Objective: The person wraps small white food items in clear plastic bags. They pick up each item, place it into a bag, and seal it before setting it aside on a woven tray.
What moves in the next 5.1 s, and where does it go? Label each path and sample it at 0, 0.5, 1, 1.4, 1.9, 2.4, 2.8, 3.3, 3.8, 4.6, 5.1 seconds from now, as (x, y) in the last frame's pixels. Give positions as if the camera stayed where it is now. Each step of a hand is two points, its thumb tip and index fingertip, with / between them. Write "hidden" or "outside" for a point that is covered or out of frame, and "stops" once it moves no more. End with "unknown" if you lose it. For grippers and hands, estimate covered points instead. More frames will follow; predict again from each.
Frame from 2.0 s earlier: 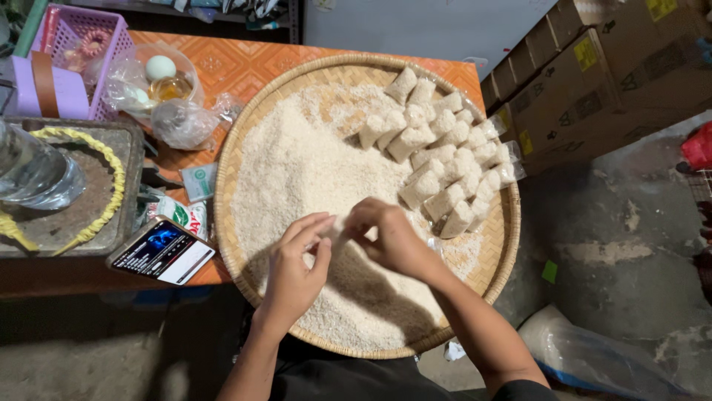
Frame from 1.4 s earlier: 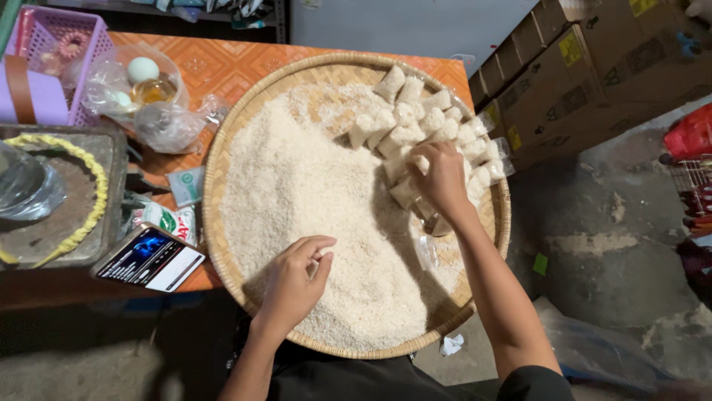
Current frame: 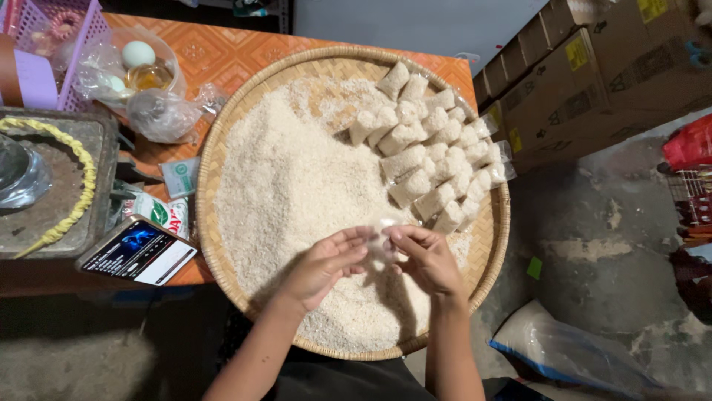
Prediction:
small clear bag of rice: (380, 245) (372, 253) (368, 243) (353, 256) (350, 254) (322, 238) (338, 245) (332, 244) (309, 248) (309, 247) (314, 244)
left hand: (367, 247)/(373, 234) (358, 246)/(363, 240) (352, 247)/(349, 234) (355, 252)/(342, 242) (337, 253)/(346, 246) (317, 239)/(325, 227) (323, 241)/(330, 228) (324, 244)/(330, 234) (298, 254)/(303, 242) (321, 248)/(317, 246) (311, 246)/(317, 229)
right hand: (394, 233)/(385, 234) (392, 246)/(381, 245) (391, 244)/(390, 228) (357, 257)/(357, 248) (362, 252)/(361, 250) (358, 244)/(359, 270) (389, 179)/(385, 215) (369, 170)/(360, 205) (365, 174)/(362, 203) (341, 183)/(329, 219) (326, 256)/(318, 245)

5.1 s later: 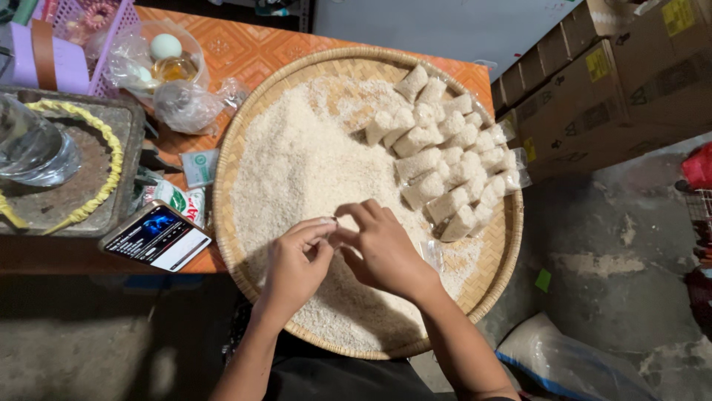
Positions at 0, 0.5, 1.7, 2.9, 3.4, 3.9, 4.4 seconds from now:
left hand: (327, 241)/(334, 224) (325, 242)/(333, 230) (344, 243)/(347, 226) (341, 242)/(340, 235) (332, 248)/(337, 221) (339, 253)/(352, 231) (353, 260)/(359, 227)
right hand: (342, 251)/(335, 240) (350, 244)/(346, 236) (404, 162)/(395, 197) (353, 197)/(340, 225) (364, 247)/(345, 236) (354, 259)/(346, 244) (361, 241)/(364, 238)

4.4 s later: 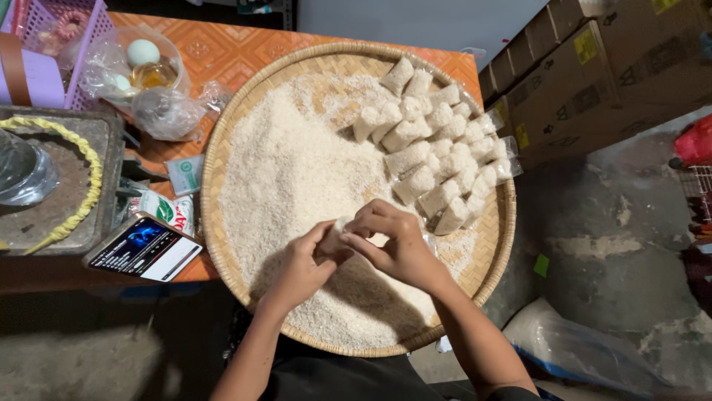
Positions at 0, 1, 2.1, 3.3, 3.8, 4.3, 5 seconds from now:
small clear bag of rice: (336, 239) (396, 140) (384, 141) stops
small clear bag of rice: (427, 247) (427, 247) (351, 244) (343, 253) (316, 239) (327, 248) (339, 247)
small clear plastic bag: hidden hidden (356, 244) (350, 254) (404, 229) (417, 227) (417, 227)
left hand: (342, 259)/(347, 225) (345, 234)/(347, 236) (343, 248)/(348, 238) (347, 251)/(337, 254) (307, 233)/(300, 237) (319, 239)/(317, 240) (325, 253)/(325, 234)
right hand: (348, 240)/(351, 236) (404, 156)/(408, 137) (366, 238)/(365, 233) (347, 250)/(346, 244) (414, 225)/(410, 224) (359, 267)/(356, 255) (387, 193)/(383, 224)

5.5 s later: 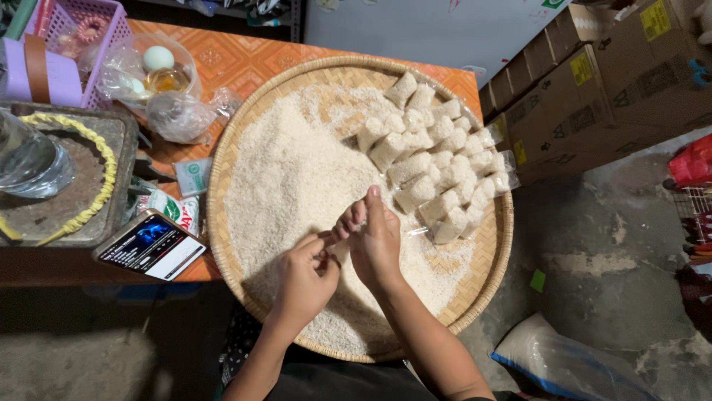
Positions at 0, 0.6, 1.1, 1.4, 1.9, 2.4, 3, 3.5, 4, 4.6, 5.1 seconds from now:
small clear bag of rice: (339, 250) (336, 242) (339, 251) (343, 248) (343, 239) (353, 237) (350, 235) (347, 239) (346, 242) (343, 250) (361, 236)
left hand: (337, 256)/(338, 245) (334, 250)/(337, 233) (331, 253)/(337, 241) (338, 248)/(345, 238) (340, 241)/(347, 223) (349, 241)/(355, 222) (353, 245)/(355, 228) (349, 245)/(352, 233) (344, 249)/(349, 224) (344, 261)/(350, 237) (346, 244)/(351, 224)
right hand: (376, 188)/(364, 223) (343, 235)/(332, 240) (346, 261)/(344, 248) (347, 267)/(346, 257) (362, 267)/(364, 270) (408, 174)/(404, 210) (395, 167)/(383, 204) (365, 208)/(350, 225) (371, 254)/(355, 236) (360, 275)/(348, 256) (380, 241)/(378, 234)

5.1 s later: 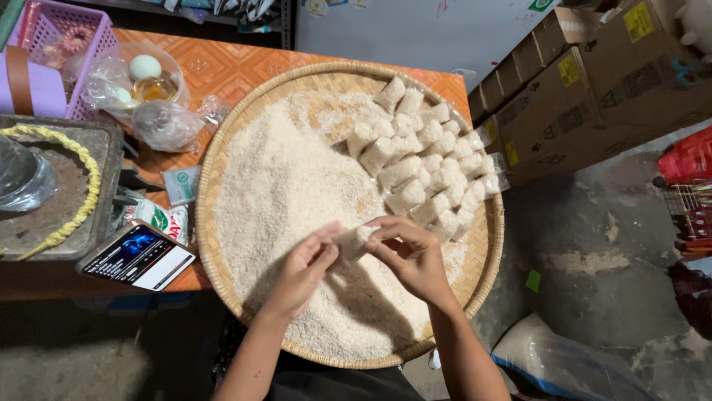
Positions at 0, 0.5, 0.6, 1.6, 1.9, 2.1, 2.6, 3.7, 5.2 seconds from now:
small clear bag of rice: (353, 243) (353, 256) (354, 257) (385, 182) stops
small clear plastic bag: (413, 233) (413, 233) (413, 233) (413, 233) (413, 233) (412, 234) (386, 272) (335, 266) (335, 253)
left hand: (337, 251)/(342, 230) (351, 274)/(355, 239) (350, 278)/(356, 242) (349, 226)/(343, 255) (354, 232)/(351, 253) (358, 241)/(357, 252) (367, 276)/(371, 269) (338, 259)/(327, 244) (326, 258)/(334, 247)
right hand: (370, 247)/(367, 240) (373, 254)/(369, 249) (374, 253)/(370, 250) (434, 240)/(429, 270) (420, 238)/(416, 219) (412, 237)/(409, 226) (395, 259)/(395, 258) (367, 265)/(370, 260) (384, 215)/(378, 244)

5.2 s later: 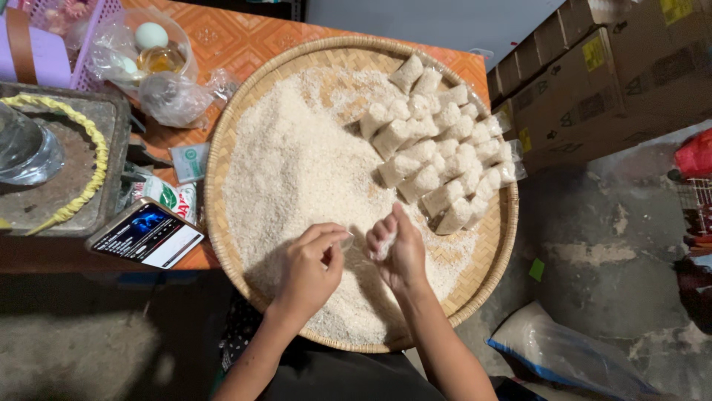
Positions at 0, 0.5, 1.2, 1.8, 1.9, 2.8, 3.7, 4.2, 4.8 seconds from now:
left hand: (337, 246)/(346, 234) (348, 247)/(351, 238) (350, 249)/(352, 236) (342, 249)/(346, 237) (339, 251)/(345, 242) (346, 243)/(353, 229) (357, 252)/(365, 239) stops
right hand: (397, 204)/(390, 233) (394, 182)/(381, 213) (388, 193)/(373, 226) (354, 255)/(353, 246) (356, 253)/(358, 246) (363, 247)/(362, 267) (415, 182)/(403, 218) (393, 202)/(375, 230) (388, 266)/(373, 252)

